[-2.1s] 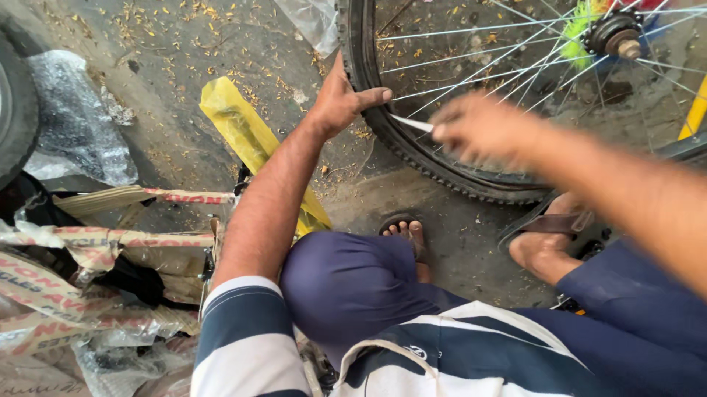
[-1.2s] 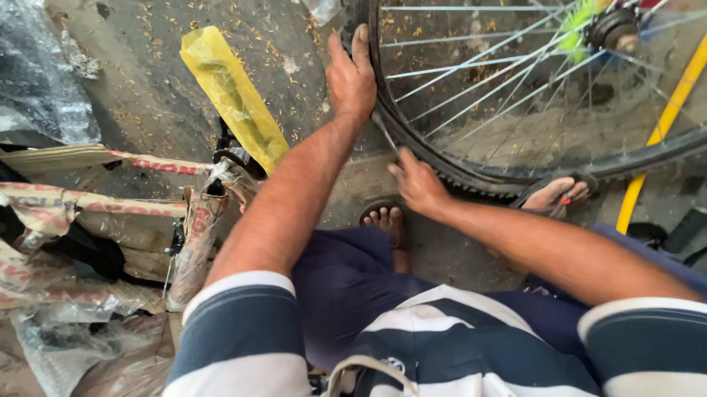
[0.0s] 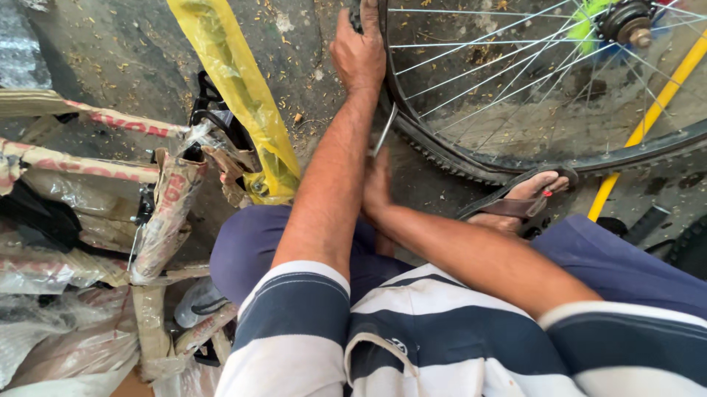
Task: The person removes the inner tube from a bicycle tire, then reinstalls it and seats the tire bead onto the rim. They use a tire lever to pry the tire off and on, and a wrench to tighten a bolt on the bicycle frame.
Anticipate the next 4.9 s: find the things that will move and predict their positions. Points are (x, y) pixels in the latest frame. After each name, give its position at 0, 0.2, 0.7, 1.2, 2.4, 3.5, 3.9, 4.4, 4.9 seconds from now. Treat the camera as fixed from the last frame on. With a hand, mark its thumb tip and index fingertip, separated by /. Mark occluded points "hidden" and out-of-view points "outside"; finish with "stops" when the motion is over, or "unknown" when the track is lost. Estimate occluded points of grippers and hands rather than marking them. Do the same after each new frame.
bicycle wheel with knobby tire and colorful hub: (622, 22) (624, 21) (629, 29) (631, 30) (627, 27) (546, 9) outside outside outside
metal tire lever with reddish handle: (381, 140) (406, 141) (468, 142) (462, 154) (444, 163) (448, 200) (513, 204) hidden hidden
left hand: outside (370, 21)/(340, 15) (376, 44)/(339, 26) (376, 43)/(341, 26) (376, 35)/(345, 21) (454, 151)/(447, 141) (445, 141)/(444, 130) (430, 140)/(438, 127) (433, 153)/(449, 138)
right hand: (361, 150)/(368, 136) (342, 177)/(338, 163) (481, 167)/(477, 145) (464, 165)/(465, 170) (446, 170)/(445, 171) (462, 208)/(458, 205) (533, 236)/(539, 222) (608, 312)/(608, 305) (536, 289)/(534, 285)

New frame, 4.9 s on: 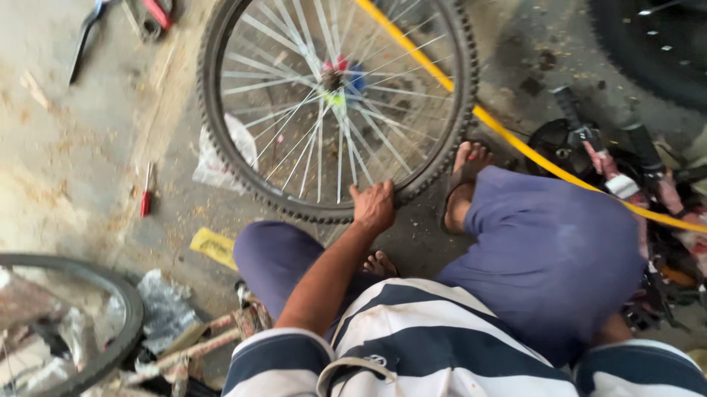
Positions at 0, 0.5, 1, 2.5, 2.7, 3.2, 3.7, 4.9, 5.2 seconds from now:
bicycle wheel with knobby tire and colorful hub: (334, 83) (313, 63) (310, 73) (341, 101) (337, 95) (285, 75) (298, 80) (273, 6) (275, 4)
round metal freewheel sprocket: (150, 29) (150, 29) (150, 29) (159, 30) (129, 16) outside outside outside outside
left hand: (386, 206)/(387, 190) (374, 204)/(364, 180) (351, 207)/(339, 179) (171, 29)/(156, 24) outside/(140, 5) outside outside/(209, 3) outside outside
right hand: (592, 220)/(594, 217) (555, 177)/(559, 175) (453, 45)/(455, 25) (375, 107)/(330, 34) (374, 102)/(327, 29) (289, 30)/outside outside (393, 15)/outside (378, 33)/outside

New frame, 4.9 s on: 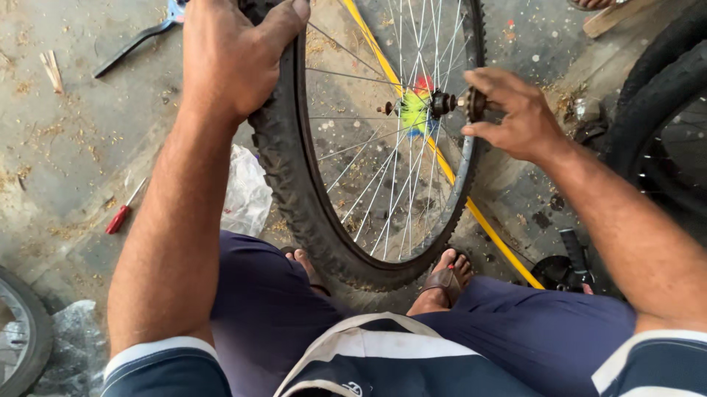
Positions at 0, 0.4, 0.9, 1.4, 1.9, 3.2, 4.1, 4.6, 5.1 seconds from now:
round metal freewheel sprocket: (475, 105) (442, 102) (442, 104) (440, 104) (439, 104) (436, 104) (438, 107) (438, 112) (438, 106)
left hand: (299, 9)/outside (288, 17)/outside (286, 25)/outside stops
right hand: (463, 133)/(466, 76) (439, 141)/(428, 87) (457, 111)/(477, 75) (443, 107)/(463, 69) (438, 124)/(458, 75) (423, 130)/(436, 90) (426, 117)/(446, 104) (433, 97)/(454, 118) (421, 127)/(437, 92)

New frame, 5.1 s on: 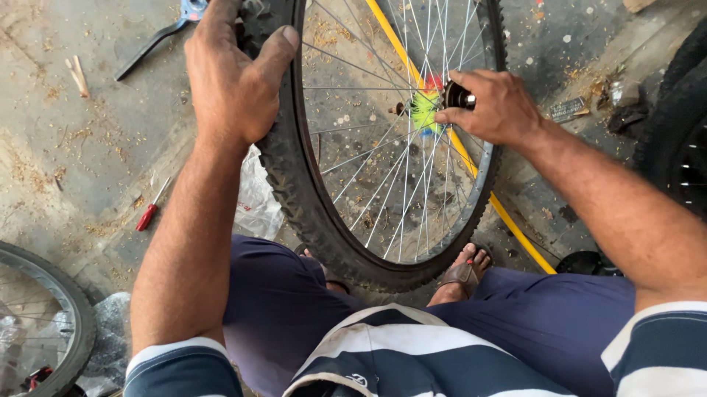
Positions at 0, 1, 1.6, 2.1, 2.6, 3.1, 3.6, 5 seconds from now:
bicycle wheel with knobby tire and colorful hub: (426, 108) (308, 56) (81, 155) (95, 91) hidden hidden hidden hidden
right hand: (438, 120)/(456, 81) (484, 85)/(472, 87) (473, 159)/(475, 132) (540, 214)/(548, 200) (427, 319)/(433, 319) (491, 321)/(508, 341) (453, 317)/(463, 320) (559, 315)/(577, 319)

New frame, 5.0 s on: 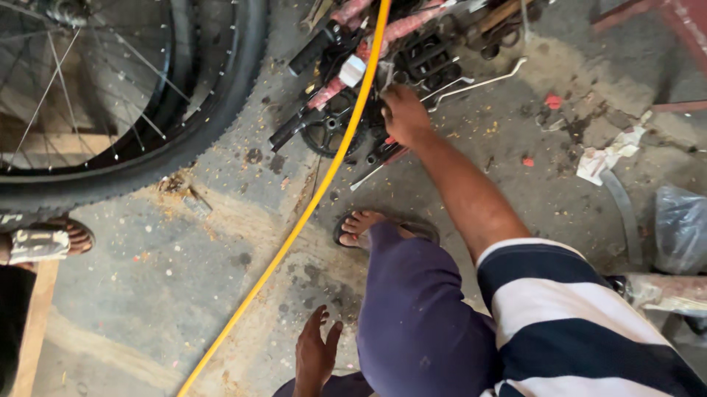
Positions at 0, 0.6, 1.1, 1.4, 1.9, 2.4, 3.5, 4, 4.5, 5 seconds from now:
left hand: (339, 323)/(323, 304) (343, 303)/(333, 281) (344, 316)/(331, 294) (306, 302)/(287, 289) (368, 251)/(349, 236) (367, 232)/(352, 216) (369, 245)/(354, 231) (373, 253)/(358, 239) (354, 266)/(340, 254) (324, 299)/(312, 289)
right hand: (379, 106)/(376, 86) (443, 160)/(451, 120) (508, 223)/(517, 199) (505, 99)/(515, 74) outside outside (491, 2)/outside outside unknown

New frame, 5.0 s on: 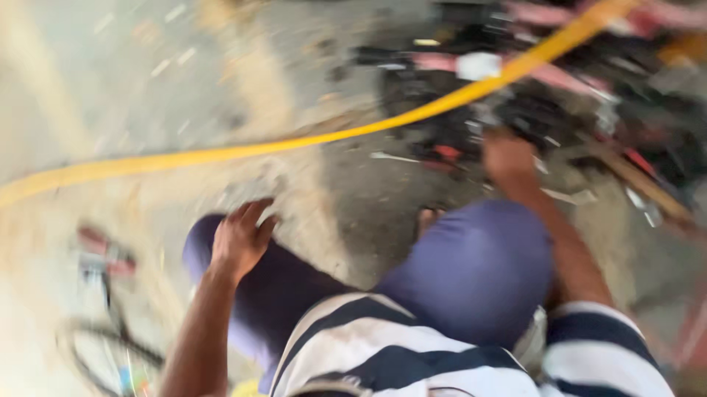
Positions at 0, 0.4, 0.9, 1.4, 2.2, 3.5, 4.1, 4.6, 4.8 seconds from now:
bunch of silver wrenches: hidden hidden (461, 186) outside hidden outside outside outside outside
left hand: (274, 218)/(271, 202) (213, 282)/(203, 271) outside/(181, 392) outside outside outside outside outside outside
right hand: (490, 145)/(490, 139) (498, 127)/(497, 116) (456, 165)/(436, 150) outside outside outside outside outside outside

